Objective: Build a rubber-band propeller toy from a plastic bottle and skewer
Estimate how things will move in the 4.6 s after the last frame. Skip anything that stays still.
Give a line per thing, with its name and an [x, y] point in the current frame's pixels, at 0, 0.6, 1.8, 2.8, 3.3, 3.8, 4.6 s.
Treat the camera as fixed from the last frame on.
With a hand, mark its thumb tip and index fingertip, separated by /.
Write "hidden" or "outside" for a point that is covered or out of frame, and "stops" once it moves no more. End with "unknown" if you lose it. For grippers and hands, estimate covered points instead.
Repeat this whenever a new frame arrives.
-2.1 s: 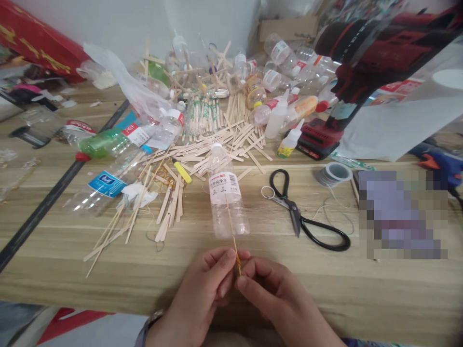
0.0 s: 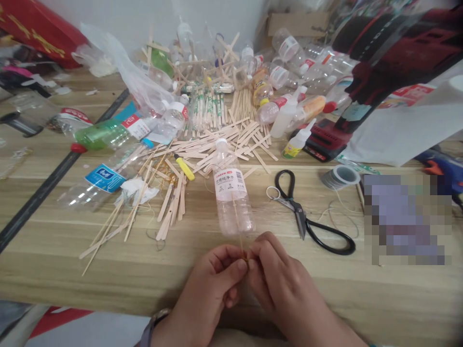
clear plastic bottle with red and white label: [231, 191] [232, 190] [233, 191] [229, 196] [231, 196] [233, 202] [217, 205]
thin bamboo skewer axle: [238, 225] [238, 225] [240, 228] [241, 232] [242, 231] [241, 238] [224, 250]
orange rubber band: [245, 256] [251, 257] [253, 262] [254, 266] [255, 269] [252, 274] hidden
left hand: [255, 259]/[248, 262] [252, 258]/[242, 264] [257, 262]/[246, 267] [262, 271]/[254, 269] [256, 271]/[260, 271] [261, 275]/[251, 282] [236, 188]/[201, 163]
right hand: [254, 255]/[250, 272] [251, 241]/[257, 258] [280, 269]/[269, 282] [246, 280]/[266, 294] [243, 278]/[255, 297] [243, 285]/[260, 302] [236, 311]/[236, 311]

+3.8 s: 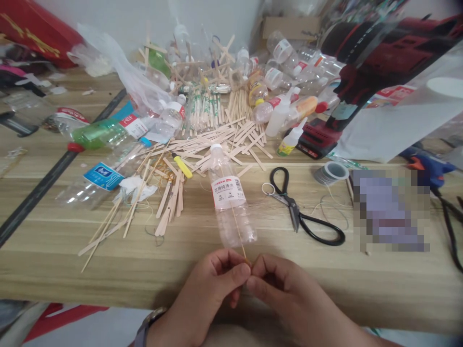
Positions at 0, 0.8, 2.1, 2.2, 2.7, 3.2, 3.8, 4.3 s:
clear plastic bottle with red and white label: [230, 198] [214, 198] [204, 188] [203, 181] [199, 170] [190, 160] [193, 162] [196, 166]
thin bamboo skewer axle: [238, 231] [221, 242] [210, 215] [209, 213] [221, 199] [222, 186] [228, 184] [232, 193]
orange rubber band: [248, 264] hidden hidden hidden [238, 221] hidden hidden hidden
left hand: [256, 264]/[248, 272] [232, 181]/[199, 160] [188, 167]/[220, 162] [190, 163]/[212, 158] [190, 159]/[196, 153] [183, 155]/[182, 146] [189, 160]/[180, 147] [190, 160]/[188, 149]
right hand: [239, 274]/[256, 290] [233, 300]/[234, 300] [265, 185]/[257, 181] [265, 188]/[257, 185] [235, 226]/[242, 227] [249, 203]/[245, 215] [249, 193]/[250, 215] [254, 206]/[253, 226]

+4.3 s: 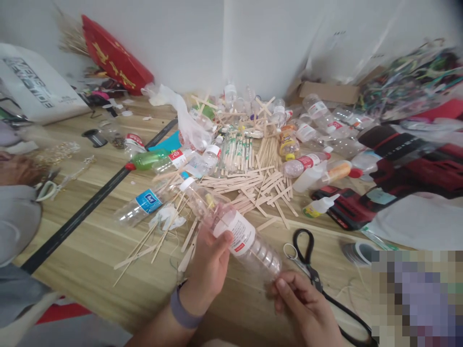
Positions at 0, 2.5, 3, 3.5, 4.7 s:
clear plastic bottle with red and white label: [233, 229] [240, 243] [244, 246] [252, 272] [254, 299]
thin bamboo skewer axle: [258, 259] [264, 279] [269, 282] [272, 326] [254, 257]
left hand: [231, 229]/[226, 206] [241, 237]/[235, 212] [244, 241]/[233, 213] [236, 242]/[247, 225] [227, 247]/[277, 246]

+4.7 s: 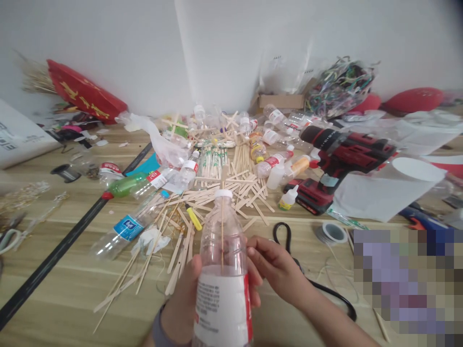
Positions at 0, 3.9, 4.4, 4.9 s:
clear plastic bottle with red and white label: [223, 294] [228, 259] [226, 257] [212, 245]
thin bamboo skewer axle: [222, 255] [255, 290] [253, 291] [208, 292]
left hand: [194, 251]/[244, 241] [208, 244]/[216, 224] [206, 242]/[214, 223] [205, 210]/[233, 216]

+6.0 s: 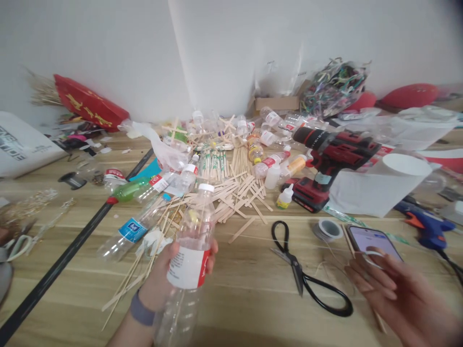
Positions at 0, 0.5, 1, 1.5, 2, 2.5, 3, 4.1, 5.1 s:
clear plastic bottle with red and white label: [188, 267] [197, 266] [205, 275] [220, 283] [196, 290] [212, 288] [182, 289] [180, 287] [207, 281]
thin bamboo skewer axle: [179, 313] [187, 312] [192, 320] [208, 328] [197, 330] [185, 332] [174, 335] [172, 333] [193, 326]
white plastic pull ring on string: [372, 259] [277, 256] [247, 249] [258, 256] [290, 258] [277, 264] [296, 262] [308, 267] [272, 253]
left hand: [179, 242]/[208, 234] [189, 239]/[219, 233] [197, 244]/[228, 239] [208, 263]/[242, 252] [174, 269]/[219, 259] [196, 271]/[232, 265] [153, 278]/[211, 263] [161, 271]/[208, 245] [198, 273]/[227, 258]
right hand: [374, 249]/[389, 274] [277, 243]/[289, 270] [250, 236]/[260, 263] [264, 251]/[270, 277] [297, 247]/[301, 272] [283, 252]/[289, 278] [301, 250]/[306, 274] [311, 256]/[317, 282] [275, 263]/[269, 266]

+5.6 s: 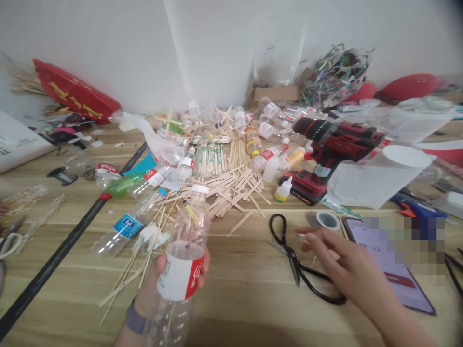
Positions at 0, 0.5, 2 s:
clear plastic bottle with red and white label: [181, 273] [165, 271] [204, 235]
thin bamboo skewer axle: [171, 316] [159, 317] [225, 264]
white plastic pull ring on string: [307, 236] [360, 252] [250, 245]
left hand: [159, 260]/[203, 259] [141, 256]/[192, 221] [194, 228]/[202, 212]
right hand: [302, 239]/[298, 247] [355, 243]/[349, 261] [243, 283]/[249, 309]

